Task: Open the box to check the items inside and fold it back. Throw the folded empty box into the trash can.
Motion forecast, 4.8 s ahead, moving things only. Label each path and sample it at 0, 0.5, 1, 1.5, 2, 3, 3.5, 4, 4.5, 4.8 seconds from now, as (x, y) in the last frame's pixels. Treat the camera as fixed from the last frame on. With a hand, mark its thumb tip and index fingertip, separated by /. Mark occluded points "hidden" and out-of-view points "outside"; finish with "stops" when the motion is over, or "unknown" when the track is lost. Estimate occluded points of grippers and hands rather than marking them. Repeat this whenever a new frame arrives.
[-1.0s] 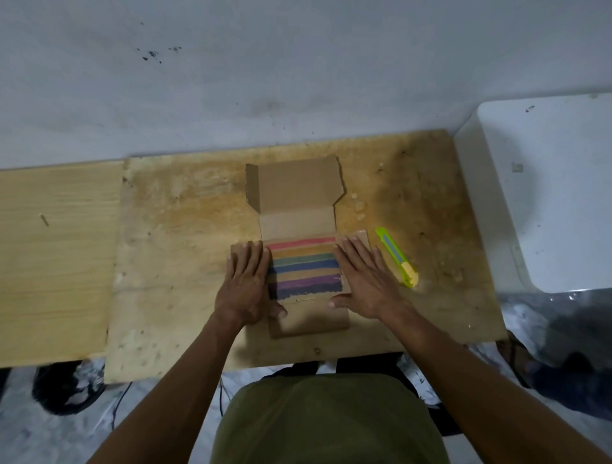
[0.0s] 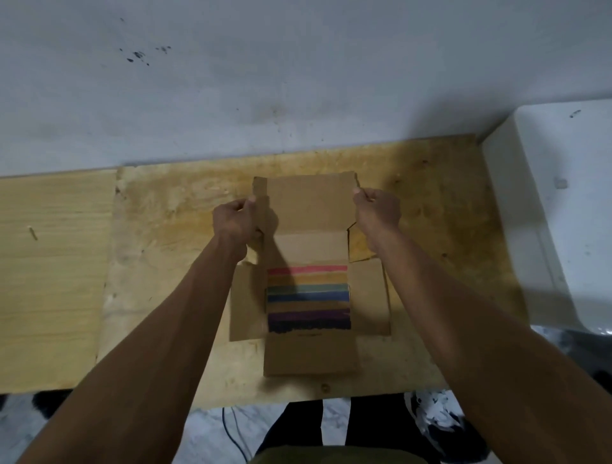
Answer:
brown cardboard box: (308, 282) (307, 273) (305, 312) (303, 321) (304, 321) (303, 320) (304, 315) (350, 296) (561, 454) outside
left hand: (255, 198)/(254, 204) (235, 219)/(246, 216) (246, 251)/(249, 258) (271, 320)/(275, 286) (274, 328)/(218, 296) (291, 312)/(266, 293) (295, 308)/(255, 284) (336, 275)/(323, 237) (577, 430)/(579, 393) outside
right hand: (359, 187)/(360, 200) (367, 200)/(358, 199) (355, 254)/(356, 242) (347, 313)/(340, 287) (336, 320)/(381, 273) (320, 312)/(336, 291) (314, 309)/(345, 286) (375, 282)/(418, 253) outside outside

